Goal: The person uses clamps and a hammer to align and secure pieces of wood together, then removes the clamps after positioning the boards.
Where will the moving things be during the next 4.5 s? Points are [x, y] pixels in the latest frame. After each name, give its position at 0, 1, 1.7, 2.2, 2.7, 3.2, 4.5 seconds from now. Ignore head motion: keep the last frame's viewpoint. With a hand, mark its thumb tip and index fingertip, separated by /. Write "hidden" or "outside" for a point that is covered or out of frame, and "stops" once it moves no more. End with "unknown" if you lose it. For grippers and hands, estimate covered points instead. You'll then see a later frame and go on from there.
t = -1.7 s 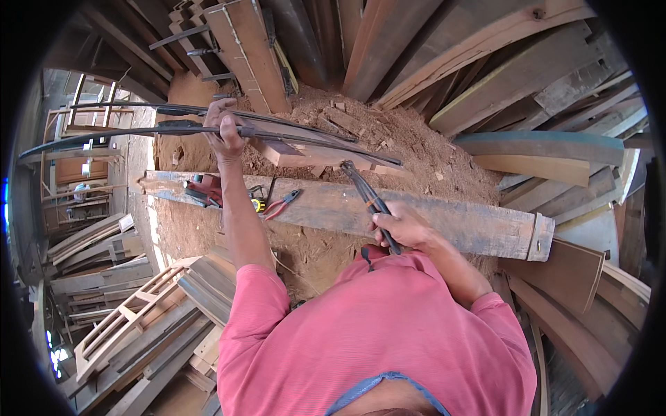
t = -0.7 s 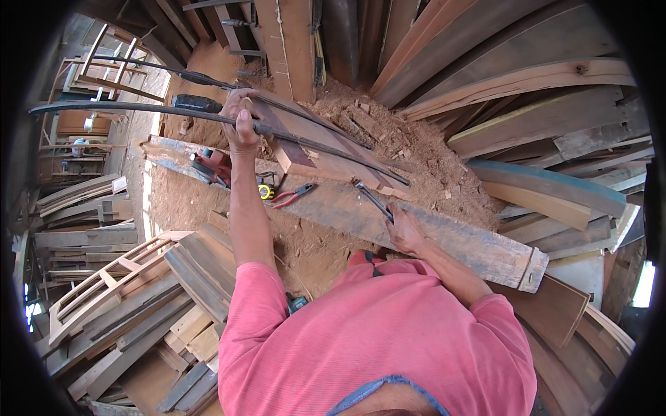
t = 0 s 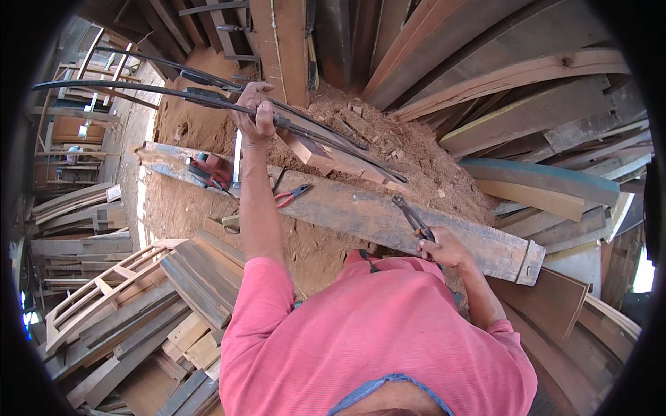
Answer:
wooden panel with bar clamps attached: [333, 154] [394, 141] [386, 142] [371, 142] [380, 161] [393, 163] [423, 167]
black long-handled pincers: [416, 222] [556, 124] [548, 168] [555, 210] [545, 258] [564, 245] [562, 239]
left hand: [267, 101]/[271, 100] [473, 142]/[453, 124] [465, 181]/[465, 159] [295, 73]/[288, 68] [311, 75]/[301, 88] [324, 97]/[327, 96] [394, 141]/[399, 128]
right hand: [425, 243]/[418, 240] [546, 135]/[536, 122] [560, 159]/[552, 142] [567, 204]/[562, 188] [551, 260]/[550, 242] [573, 240]/[566, 226] [566, 231]/[560, 228]

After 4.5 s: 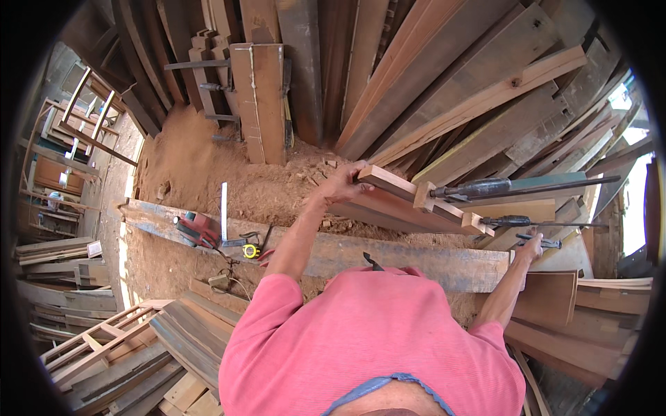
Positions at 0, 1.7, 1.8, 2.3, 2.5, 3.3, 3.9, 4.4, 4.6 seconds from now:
wooden panel with bar clamps attached: [401, 208] [408, 210] [408, 210] [412, 206] [413, 206] [416, 205] [418, 206] [405, 205] [405, 204]
black long-handled pincers: [539, 241] [546, 214] [546, 214] [540, 207] [543, 208] [535, 202] [534, 195] [505, 213] [475, 238]
left hand: [374, 189]/[377, 177] [377, 211]/[388, 195] [378, 211]/[389, 195] [384, 205]/[382, 193] [384, 203]/[381, 193] [400, 197]/[399, 180] [413, 193]/[415, 178] [431, 187]/[433, 186] [435, 182]/[436, 184]
right hand: [541, 233]/[536, 233] [546, 203]/[537, 191] [546, 203]/[537, 191] [541, 198]/[535, 187] [541, 198]/[535, 186] [537, 191]/[530, 180] [536, 189]/[529, 177] [506, 206]/[501, 201] [477, 234]/[472, 227]

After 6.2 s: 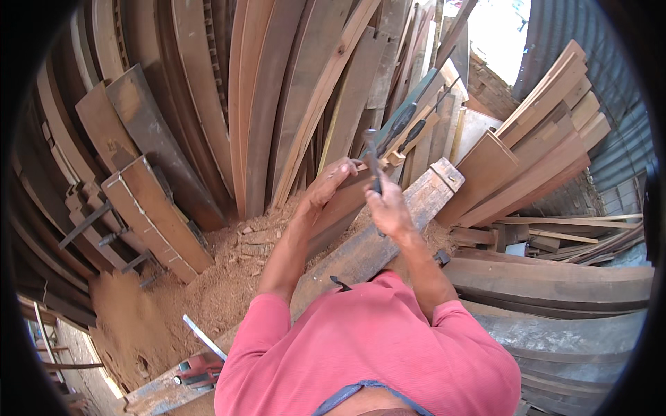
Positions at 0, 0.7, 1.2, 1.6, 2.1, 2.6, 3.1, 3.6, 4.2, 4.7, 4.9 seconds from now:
wooden panel with bar clamps attached: [346, 205] [348, 194] [324, 206] [314, 216] [314, 213] [317, 205] [326, 201] [340, 185] [330, 184] stops
black long-handled pincers: [375, 172] [326, 186] [276, 214] [267, 269] [285, 237] [289, 220] [293, 202] [291, 194] [285, 199] [290, 200] [298, 192]
left hand: [347, 167]/[355, 176] [323, 169]/[341, 176] [265, 200]/[285, 192] [272, 266]/[270, 266] [294, 230]/[295, 229] [295, 208]/[306, 206] [299, 189]/[305, 176] [290, 179]/[296, 178] [283, 179]/[287, 176] [286, 174]/[288, 175] [283, 173]/[288, 175]
right hand: [368, 195]/[367, 181] [349, 147]/[348, 139] [321, 170]/[320, 155] [309, 173]/[309, 160] [318, 180]/[319, 175] [322, 174]/[317, 172] [307, 173]/[300, 160] [311, 198]/[313, 184] [296, 219]/[300, 203] [298, 227]/[299, 216] [312, 215]/[313, 210]

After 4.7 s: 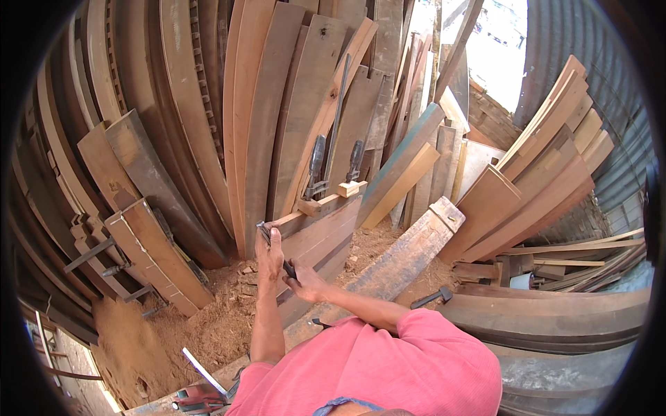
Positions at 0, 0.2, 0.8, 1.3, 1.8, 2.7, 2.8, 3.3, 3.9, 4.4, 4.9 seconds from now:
wooden panel with bar clamps attached: [319, 239] [316, 240] [309, 245] [301, 252] [302, 255] [301, 256] [301, 256] [300, 257] [305, 245] [307, 240] [306, 247]
black long-handled pincers: [279, 253] [285, 247] [344, 269] [304, 297] [277, 300] [275, 299] [272, 300] [326, 269] [320, 252] [319, 255] [337, 261]
left hand: [273, 230]/[276, 229] [269, 230]/[276, 230] [279, 229]/[279, 226] [282, 224]/[278, 213] [281, 216]/[279, 215] [277, 215]/[278, 212] [276, 216]/[276, 212] [280, 229]/[273, 225] [278, 233]/[269, 232] [274, 237]/[266, 237] [276, 244]/[267, 242]
right hand: [288, 278]/[290, 266] [299, 270]/[301, 263] [357, 292]/[354, 284] [327, 310]/[317, 304] [290, 309]/[281, 307] [285, 304]/[276, 304] [284, 305]/[274, 304] [330, 300]/[330, 294] [312, 244]/[310, 250] [309, 252]/[310, 255] [341, 276]/[337, 272]

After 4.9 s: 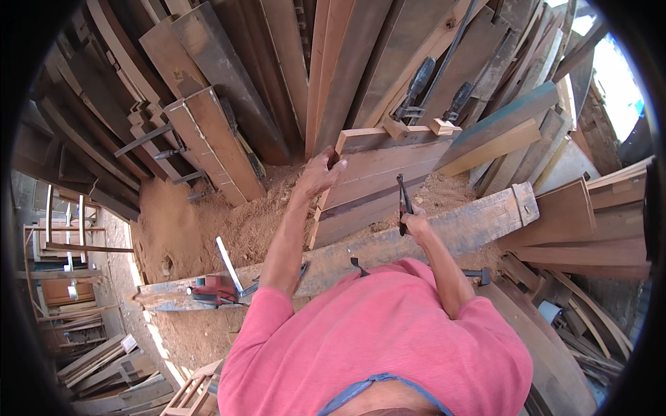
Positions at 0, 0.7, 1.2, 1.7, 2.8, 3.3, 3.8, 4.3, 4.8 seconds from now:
wooden panel with bar clamps attached: [377, 175] [373, 177] [367, 178] [368, 174] [352, 196] [354, 193] [352, 196] [355, 193] [360, 190]
black long-handled pincers: [404, 200] [367, 222] [357, 206] [348, 205] [311, 156] [301, 165] [306, 166] [329, 171] [315, 155]
left hand: [345, 161]/[338, 155] [351, 156]/[351, 149] [343, 172]/[349, 165] [346, 188]/[347, 182] [327, 167]/[342, 152] [337, 161]/[346, 157] [339, 165]/[343, 156] [346, 179]/[348, 174] [318, 157]/[342, 159]
right hand: [401, 217]/[399, 211] [379, 240]/[374, 233] [377, 223]/[370, 215] [364, 205]/[355, 203] [310, 148]/[317, 143] [305, 163]/[311, 157] [310, 170]/[313, 151] [331, 162]/[321, 136] [322, 156]/[309, 125]

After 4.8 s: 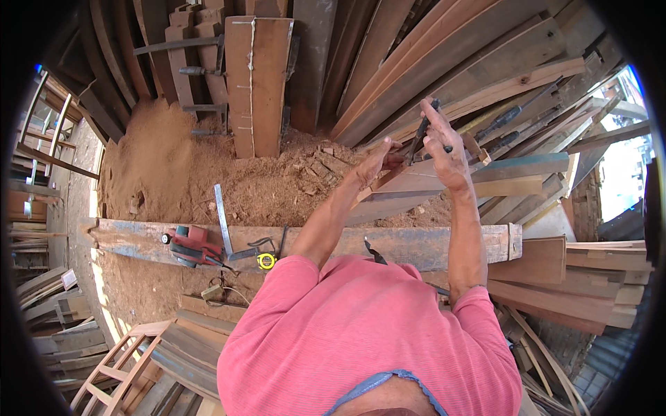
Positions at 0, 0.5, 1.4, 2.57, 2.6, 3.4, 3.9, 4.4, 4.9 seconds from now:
wooden panel with bar clamps attached: [411, 182] [409, 183] [410, 183] [426, 177] [426, 177] [425, 177] [429, 176] [430, 173] [435, 170]
black long-handled pincers: [421, 135] [412, 139] [380, 132] [422, 194] [420, 196] [404, 215] [390, 192] [379, 182] [376, 163]
left hand: [385, 137]/[401, 148] [379, 137]/[397, 148] [394, 144]/[406, 144] [400, 173]/[405, 162] [399, 172]/[404, 161] [396, 162]/[397, 156] [388, 152]/[394, 154] [385, 159]/[389, 157] [384, 160]/[392, 159]
right hand: [432, 139]/[426, 106] [419, 150]/[405, 114] [365, 131]/[379, 134] [442, 212]/[431, 209] [436, 214]/[426, 212] [408, 228]/[396, 228] [387, 200]/[382, 189] [376, 191]/[368, 176] [378, 163]/[371, 159]

